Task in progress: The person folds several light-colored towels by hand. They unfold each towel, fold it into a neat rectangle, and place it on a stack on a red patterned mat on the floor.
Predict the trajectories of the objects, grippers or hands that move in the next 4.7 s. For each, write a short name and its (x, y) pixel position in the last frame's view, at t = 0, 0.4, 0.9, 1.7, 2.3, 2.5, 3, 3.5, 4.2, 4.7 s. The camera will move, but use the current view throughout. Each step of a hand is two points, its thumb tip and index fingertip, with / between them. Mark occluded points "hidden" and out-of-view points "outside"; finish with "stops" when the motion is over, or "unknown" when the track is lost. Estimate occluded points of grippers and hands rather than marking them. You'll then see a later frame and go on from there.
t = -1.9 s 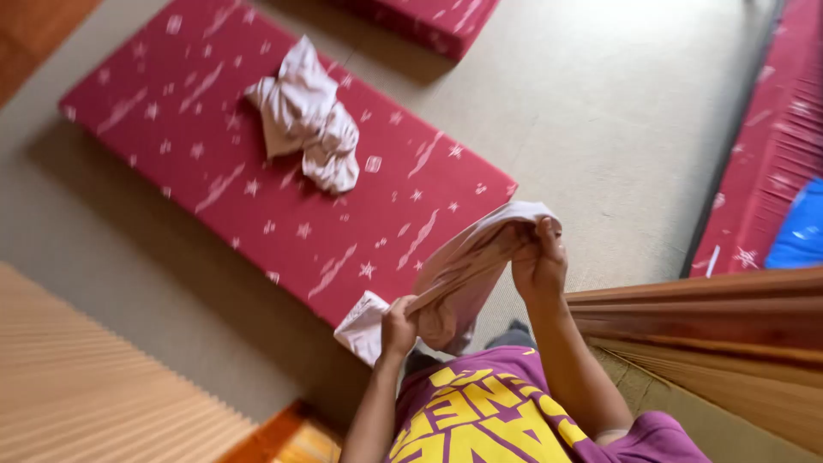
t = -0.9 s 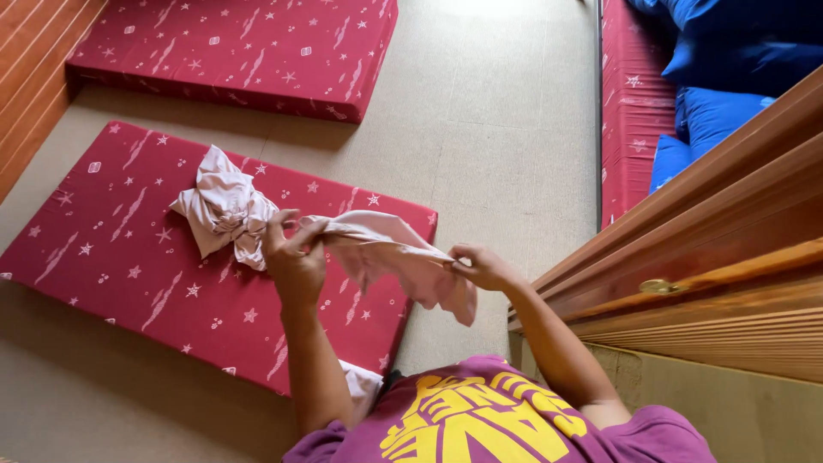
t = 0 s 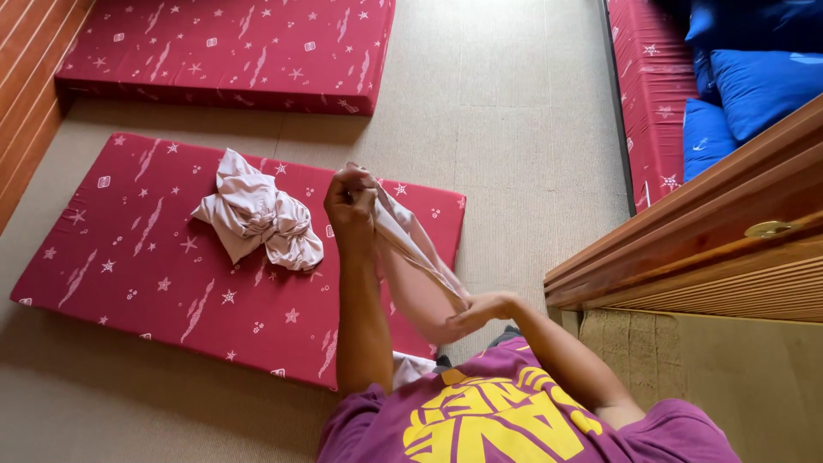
pale pink towel: (414, 270) (427, 215) (460, 146) (445, 26) outside outside outside outside outside outside
left hand: (377, 193)/(363, 176) (349, 183)/(358, 173) (383, 111)/(387, 99) (379, 27)/(373, 24) outside outside outside (248, 30)/(244, 17) (263, 67)/(248, 67) (362, 57)/(350, 50)
right hand: (451, 316)/(454, 319) (516, 170)/(523, 169) (545, 120)/(551, 101) outside outside outside outside outside outside outside

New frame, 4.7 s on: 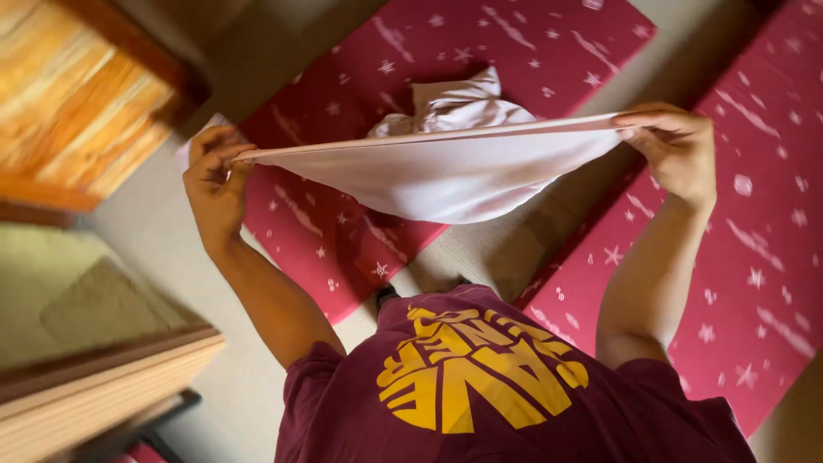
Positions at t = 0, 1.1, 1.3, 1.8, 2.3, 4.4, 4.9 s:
pale pink towel: (440, 171) (332, 171) (324, 155) (315, 148) (299, 196) (308, 110) (352, 225)
left hand: (247, 163)/(252, 149) (282, 108)/(277, 109) (281, 111)/(285, 106) (305, 134)/(301, 123) (238, 176)/(236, 163) (15, 57)/(87, 53) (311, 240)/(302, 232)
right hand: (620, 133)/(621, 118) (287, 105)/(299, 94) (293, 108)/(297, 97) (316, 114)/(296, 91) (364, 184)/(334, 141) unknown

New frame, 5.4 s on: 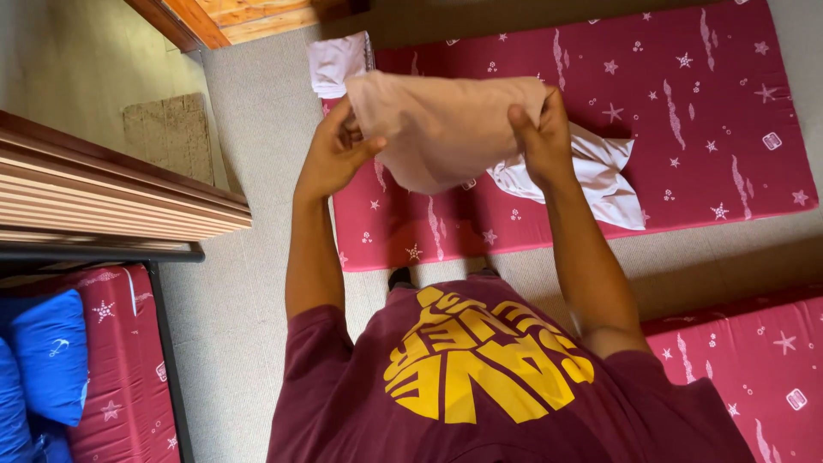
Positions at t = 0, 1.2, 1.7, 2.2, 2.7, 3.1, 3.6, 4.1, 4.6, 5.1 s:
pale pink towel: (440, 126) (418, 131) (425, 132) (414, 138) (409, 161) (383, 143) (419, 194) (427, 258) (423, 229) (423, 208)
left hand: (379, 139)/(371, 94) (355, 106)/(342, 58) (343, 91)/(344, 81) (343, 117)/(334, 98) (339, 136)/(323, 130) (328, 134)/(322, 127) (387, 226)/(374, 224) (397, 292)/(392, 297) (395, 258)/(393, 256) (393, 201)/(392, 203)
right hand: (518, 108)/(533, 99) (491, 91)/(506, 25) (500, 77)/(497, 57) (493, 104)/(488, 73) (479, 98)/(471, 90) (444, 111)/(431, 101) (459, 221)/(468, 209) (465, 289)/(469, 290) (461, 255)/(458, 251) (459, 205)/(459, 205)

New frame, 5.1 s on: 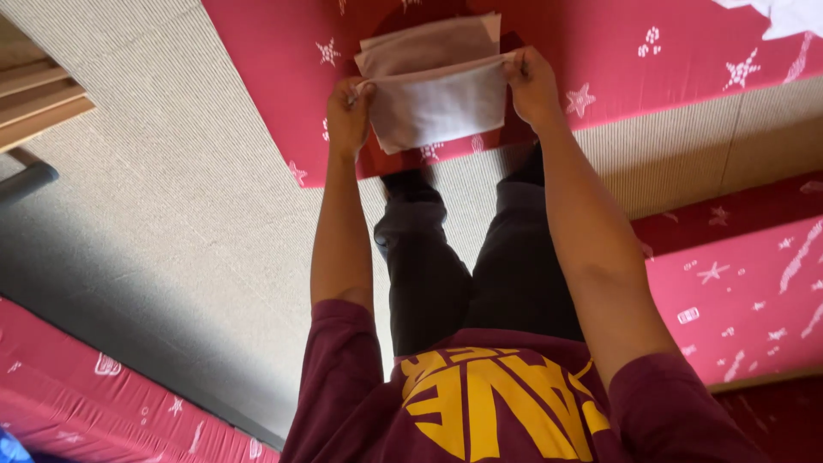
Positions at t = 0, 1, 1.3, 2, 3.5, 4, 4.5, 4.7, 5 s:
pale pink towel: (433, 87) (426, 73) (424, 84) (411, 81) outside hidden hidden hidden hidden
pale pink towel: (791, 15) (791, 15) (791, 15) (791, 15) (791, 15) (791, 15) (791, 15) outside outside
left hand: (370, 87)/(368, 83) (386, 138)/(376, 130) (373, 143)/(367, 137) (358, 109)/(362, 121) outside outside outside outside (502, 40)/outside
right hand: (507, 68)/(508, 68) (481, 100)/(489, 98) (495, 94)/(498, 97) (460, 74)/(469, 69) outside outside outside outside outside

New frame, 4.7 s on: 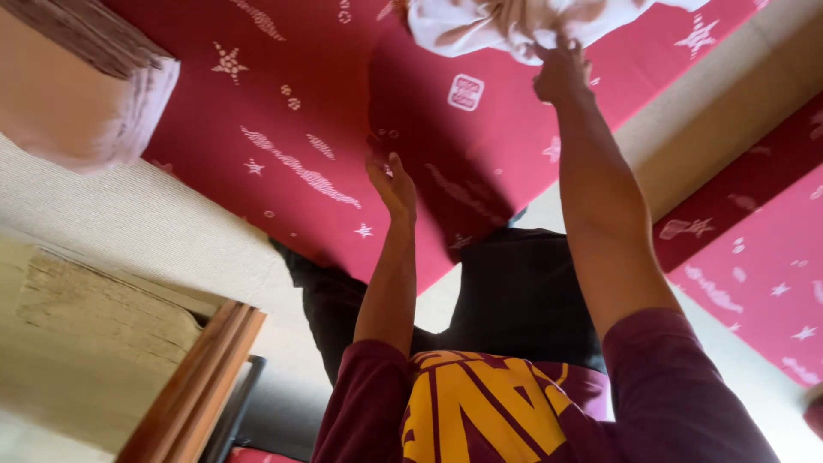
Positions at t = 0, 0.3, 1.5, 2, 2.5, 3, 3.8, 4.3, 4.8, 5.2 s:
pale pink towel: (540, 21) outside (523, 460) outside outside outside (509, 342) (559, 357) (516, 348) (552, 328)
left hand: (395, 159)/(374, 147) (482, 190)/(456, 171) outside outside outside outside outside outside outside outside
right hand: (543, 80)/(530, 44) (538, 111)/(543, 81) unknown

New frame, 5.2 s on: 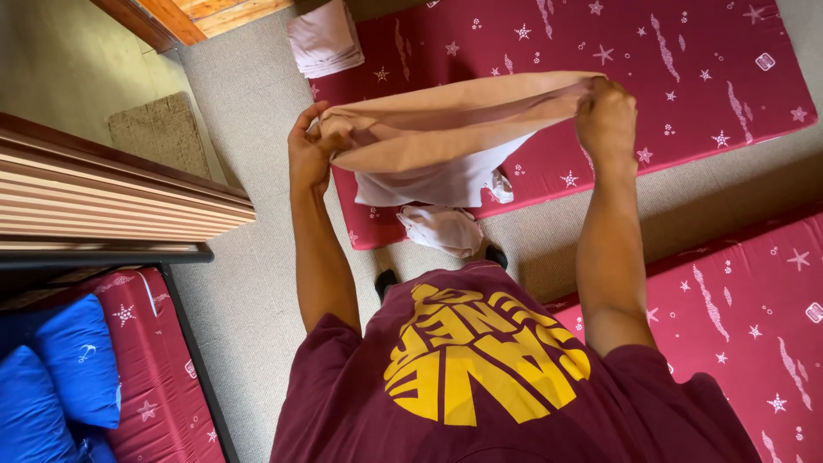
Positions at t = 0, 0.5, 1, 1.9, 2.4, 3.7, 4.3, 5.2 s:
left hand: (337, 136)/(325, 106) (347, 126)/(349, 122) (317, 120)/(315, 109) (335, 134)/(330, 130) (348, 127)/(349, 126) (329, 125)/(328, 111) (289, 110)/(292, 104) (275, 134)/(272, 128)
right hand: (598, 98)/(588, 93) (601, 85)/(612, 61) (594, 97)/(596, 101) (569, 107)/(569, 82) (601, 95)/(592, 61) (596, 101)/(580, 97) (584, 104)/(582, 97) (643, 102)/(653, 77)

